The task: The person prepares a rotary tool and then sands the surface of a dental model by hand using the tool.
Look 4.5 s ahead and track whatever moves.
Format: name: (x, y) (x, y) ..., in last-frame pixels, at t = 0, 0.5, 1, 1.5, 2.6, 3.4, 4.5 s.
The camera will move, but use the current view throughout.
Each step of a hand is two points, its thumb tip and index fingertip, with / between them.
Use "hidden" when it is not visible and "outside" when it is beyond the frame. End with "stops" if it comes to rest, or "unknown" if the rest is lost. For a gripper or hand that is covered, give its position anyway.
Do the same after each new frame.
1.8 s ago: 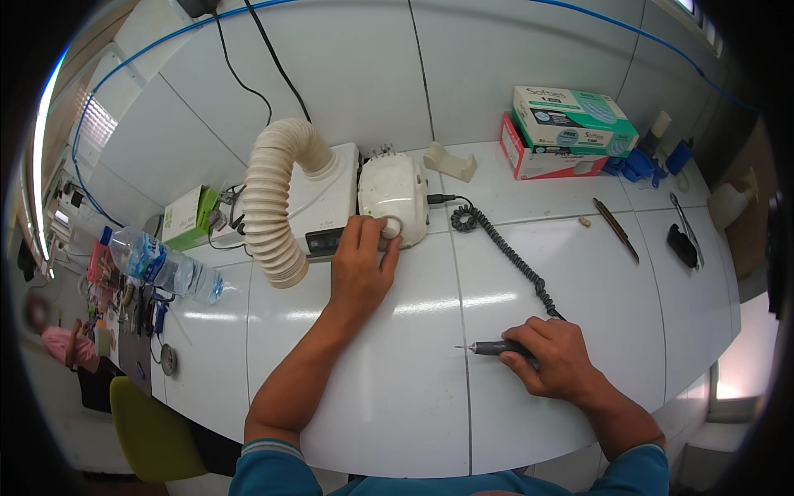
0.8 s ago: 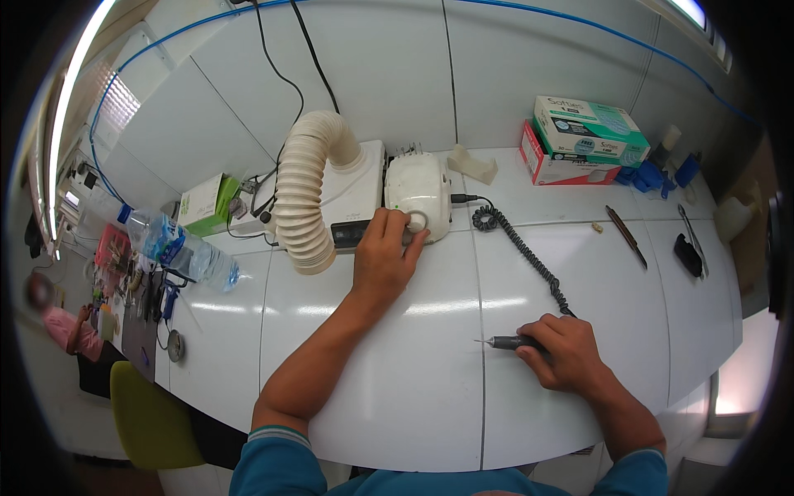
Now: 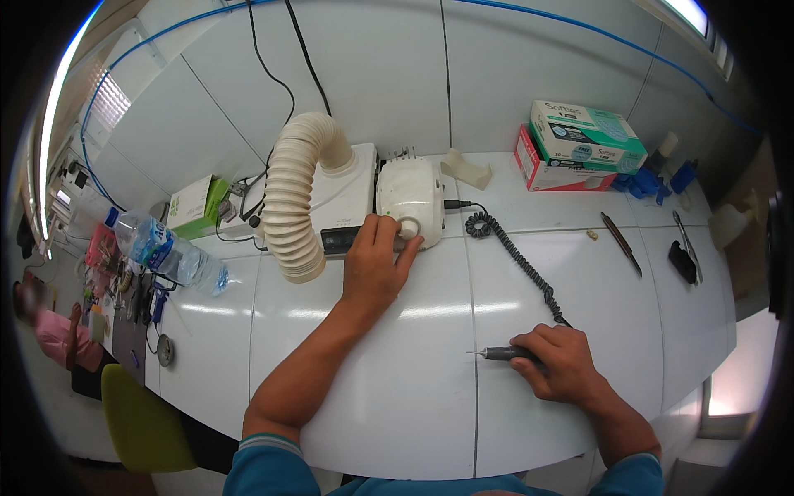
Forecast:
dark gray rotary tool handpiece: (516, 355) (514, 352) (506, 346) (505, 342) (509, 311) (510, 312) (503, 341)
left hand: (417, 240)/(397, 231) (414, 242)/(399, 225) (409, 239)/(400, 223) (413, 240)/(403, 223) (417, 233)/(410, 216) (419, 237)/(411, 213) (424, 317)/(421, 301)
right hand: (511, 362)/(519, 347) (509, 361)/(516, 346) (503, 353)/(513, 341) (501, 350)/(508, 336) (508, 319)/(513, 308) (508, 319)/(512, 307) (496, 347)/(507, 342)

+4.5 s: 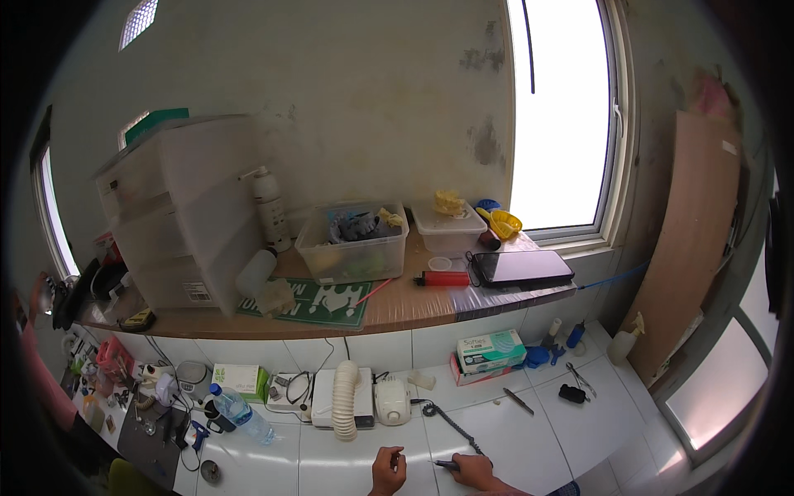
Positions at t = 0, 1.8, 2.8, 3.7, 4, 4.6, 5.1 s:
dark gray rotary tool handpiece: (453, 465) (458, 466) (454, 463) (447, 451) (450, 436) (447, 446) (446, 445)
small clear plastic box of model teeth: (275, 298) (275, 298) (381, 438) (398, 461) stops
left hand: (404, 455)/(402, 448) (330, 235)/(333, 199) (380, 455)/(387, 420) (401, 467)/(399, 446) (406, 455)/(400, 435) (399, 463)/(391, 441) (398, 465)/(392, 443)
right hand: (448, 468)/(456, 466) (450, 469)/(463, 468) (450, 465)/(461, 463) (437, 455)/(452, 448) (440, 441)/(455, 435) (437, 449)/(452, 443) (443, 448)/(446, 436)

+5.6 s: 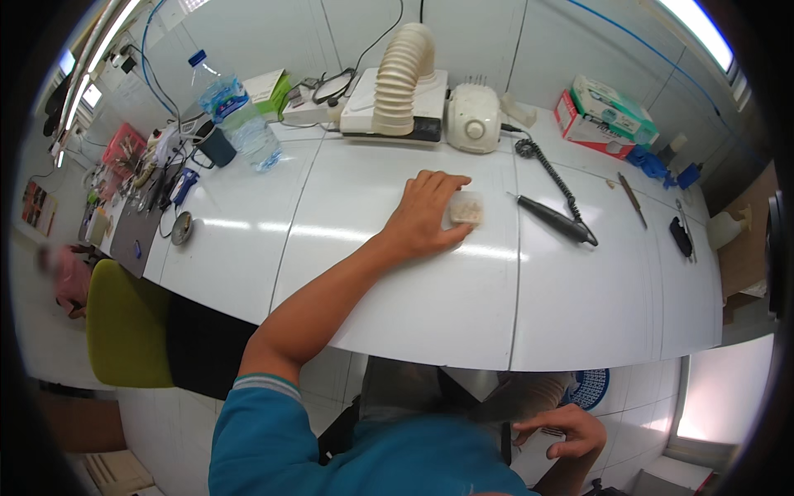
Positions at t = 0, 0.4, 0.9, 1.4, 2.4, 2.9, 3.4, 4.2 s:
small clear plastic box of model teeth: (465, 208) (465, 203) (463, 202) (463, 204) (479, 206) (479, 210) (479, 209) (484, 205)
left hand: (464, 229)/(466, 184) (464, 226)/(467, 179) (462, 222)/(463, 174) (462, 224)/(467, 179) (469, 226)/(485, 169) stops
right hand: (542, 438)/(527, 407) (561, 370)/(567, 373) (561, 375)/(564, 359) (538, 409)/(542, 396) (497, 223)/(494, 198) (491, 233)/(491, 206) (495, 224)/(493, 200) (510, 193)/(503, 181)

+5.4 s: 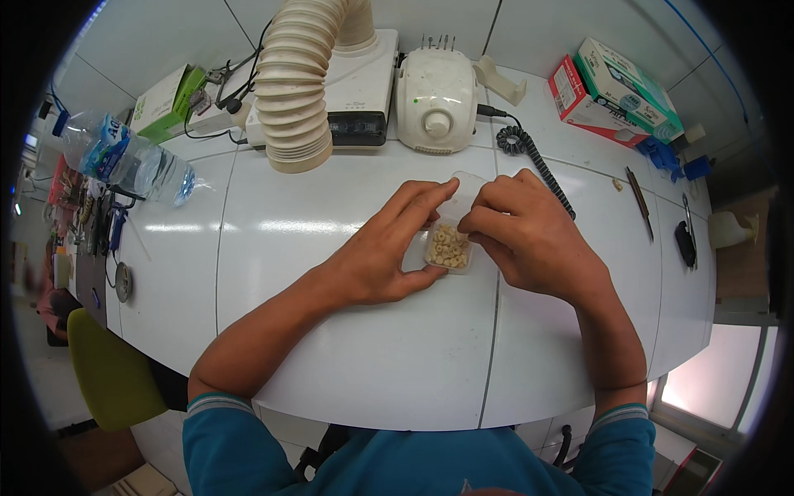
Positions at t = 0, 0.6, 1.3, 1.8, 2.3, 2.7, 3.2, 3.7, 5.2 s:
small clear plastic box of model teeth: (448, 244) (450, 247) (450, 249) (450, 249) (440, 245) (449, 250) (450, 249) hidden (344, 199)
right hand: (484, 235)/(479, 231) (486, 240)/(474, 236) (479, 248)/(459, 239) (470, 245)/(463, 241) (466, 256)/(453, 263) (467, 244)/(460, 239) (465, 241)/(464, 237) (450, 261)/(451, 246) (517, 257)/(513, 266)

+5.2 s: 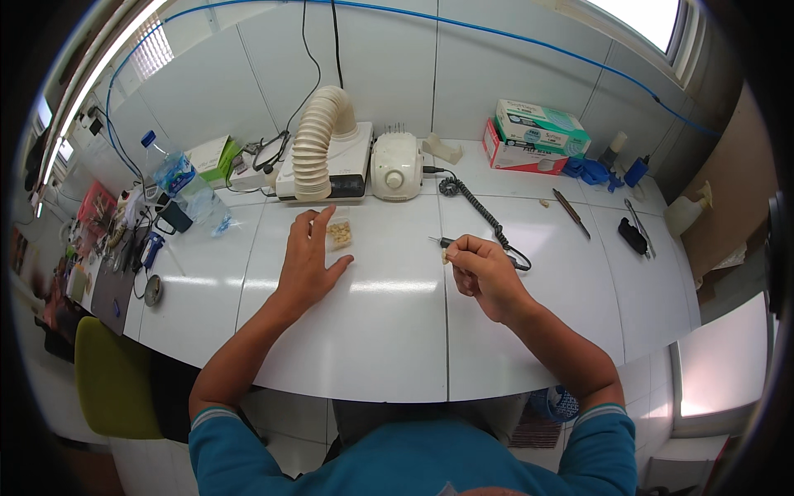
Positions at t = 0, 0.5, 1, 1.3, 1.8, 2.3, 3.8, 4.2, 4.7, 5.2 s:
dark gray rotary tool handpiece: (466, 247) (466, 247) (467, 255) (468, 254) (453, 263) stops
small ivory model tooth: (445, 258) (438, 267) (406, 246) (409, 252) (412, 261) stops
left hand: (351, 260)/(341, 210) (437, 279)/(440, 256) (410, 253)/(408, 237) (412, 262)/(411, 245) (415, 271)/(410, 256) (416, 271)/(410, 257) stops
right hand: (449, 250)/(450, 259) (439, 263)/(439, 269) (465, 268)/(470, 249) (467, 267)/(468, 248) (447, 277)/(452, 259) (447, 277)/(452, 261) stops

